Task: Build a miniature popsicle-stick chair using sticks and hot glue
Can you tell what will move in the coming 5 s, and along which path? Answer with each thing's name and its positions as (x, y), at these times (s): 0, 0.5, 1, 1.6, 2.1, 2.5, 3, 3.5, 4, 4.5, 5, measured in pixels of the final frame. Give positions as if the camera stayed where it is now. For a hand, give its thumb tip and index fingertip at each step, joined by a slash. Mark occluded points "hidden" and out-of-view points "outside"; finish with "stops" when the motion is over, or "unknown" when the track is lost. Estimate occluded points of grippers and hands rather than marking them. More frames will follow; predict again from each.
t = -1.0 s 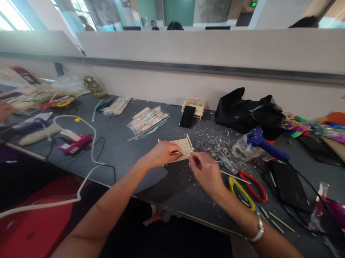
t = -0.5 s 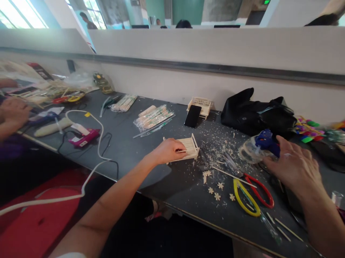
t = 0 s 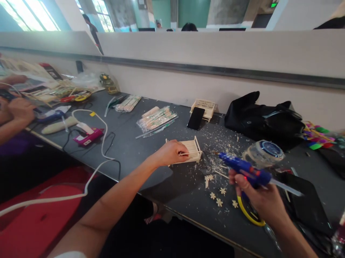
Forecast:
blue hot glue gun: (245, 170) (211, 165) (207, 163) (210, 163) (208, 162) (213, 163) (211, 163) (207, 166) (205, 166) stops
right hand: (234, 171)/(233, 174) (207, 171)/(207, 176) (207, 170)/(205, 174) (207, 168)/(204, 169) (206, 168)/(203, 168) (210, 167)/(208, 169) (209, 169)/(208, 173) (206, 172)/(203, 172) (203, 172)/(201, 172) stops

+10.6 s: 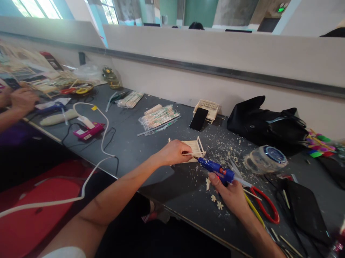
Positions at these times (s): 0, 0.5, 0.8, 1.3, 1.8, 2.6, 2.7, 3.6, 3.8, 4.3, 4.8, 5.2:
blue hot glue gun: (216, 169) (216, 168) (216, 168) (217, 168) (217, 168) (225, 172) (222, 173) (215, 171) (216, 171) (214, 171) (227, 180) (224, 183)
left hand: (190, 156)/(185, 160) (188, 157)/(187, 160) (188, 157)/(187, 160) (189, 157)/(187, 160) (189, 156)/(187, 160) (187, 164)/(191, 153) (183, 159)/(188, 148) (165, 167)/(167, 153) (168, 167)/(170, 152) (170, 166)/(170, 150) (170, 166)/(170, 150) (172, 165)/(176, 150)
right hand: (209, 173)/(214, 185) (208, 171)/(213, 182) (208, 172)/(213, 182) (208, 172)/(211, 182) (209, 172)/(211, 181) (216, 177)/(220, 187) (213, 177)/(218, 189) (207, 174)/(209, 183) (208, 175)/(211, 186) (206, 174)/(211, 186) (219, 182)/(216, 189) (216, 184)/(212, 187)

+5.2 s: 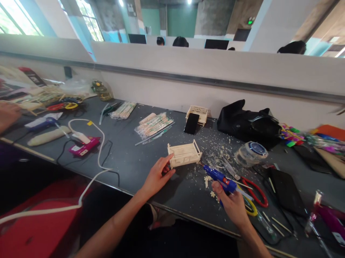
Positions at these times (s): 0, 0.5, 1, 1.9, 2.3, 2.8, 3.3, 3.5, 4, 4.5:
miniature wooden stick chair frame: (184, 154) (188, 150) (188, 149) (186, 152) (186, 152) (186, 152) (186, 152) (186, 152) (186, 151) (183, 147)
blue hot glue gun: (220, 178) (211, 167) (215, 171) (214, 153) (213, 151) (219, 150) (216, 154) (214, 155) (214, 155) (221, 150)
left hand: (173, 169)/(174, 155) (175, 158)/(177, 147) (176, 157)/(179, 152) (176, 152)/(177, 151) (175, 152)/(177, 150) (175, 153)/(177, 151) (175, 153)/(177, 150) (175, 152)/(177, 150) (175, 153)/(177, 151) (169, 150)/(174, 147)
right hand: (213, 181)/(210, 184) (204, 170)/(209, 178) (208, 173)/(210, 176) (206, 156)/(208, 161) (205, 155)/(206, 159) (210, 154)/(211, 159) (209, 159)/(211, 166) (209, 159)/(207, 162) (208, 158)/(206, 160) (217, 150)/(217, 162)

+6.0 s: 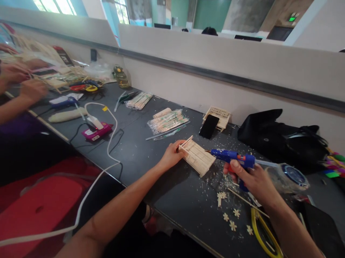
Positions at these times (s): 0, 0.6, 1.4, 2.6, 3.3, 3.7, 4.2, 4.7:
miniature wooden stick chair frame: (197, 156) (195, 157) (194, 157) (190, 153) stops
blue hot glue gun: (234, 159) (230, 181) (215, 174) stops
left hand: (186, 152)/(188, 144) (184, 152)/(184, 144) (185, 156)/(185, 150) (181, 154)/(181, 146) stops
right hand: (228, 159)/(225, 173) (220, 184)/(226, 190) (208, 176)/(204, 182) (210, 176)/(210, 187) (209, 175)/(205, 180) (208, 174)/(209, 186) (208, 173)/(212, 192) (208, 174)/(209, 187)

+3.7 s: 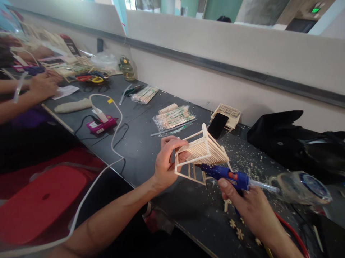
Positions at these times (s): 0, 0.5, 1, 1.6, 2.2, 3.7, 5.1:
miniature wooden stick chair frame: (201, 154) (201, 154) (200, 154) (204, 169) (206, 175) stops
blue hot glue gun: (226, 176) (225, 176) (226, 176) (252, 166) (235, 156) (230, 156) (230, 156)
left hand: (188, 153)/(188, 145) (189, 153)/(189, 145) (187, 153)/(189, 145) (192, 155)/(191, 151) (182, 153)/(187, 148) (202, 149)/(205, 155) (202, 149)/(202, 152)
right hand: (219, 178)/(217, 190) (219, 178)/(221, 197) (219, 178)/(217, 191) (247, 165)/(243, 188) (231, 156)/(229, 173) (227, 155)/(224, 171) (225, 155)/(227, 174)

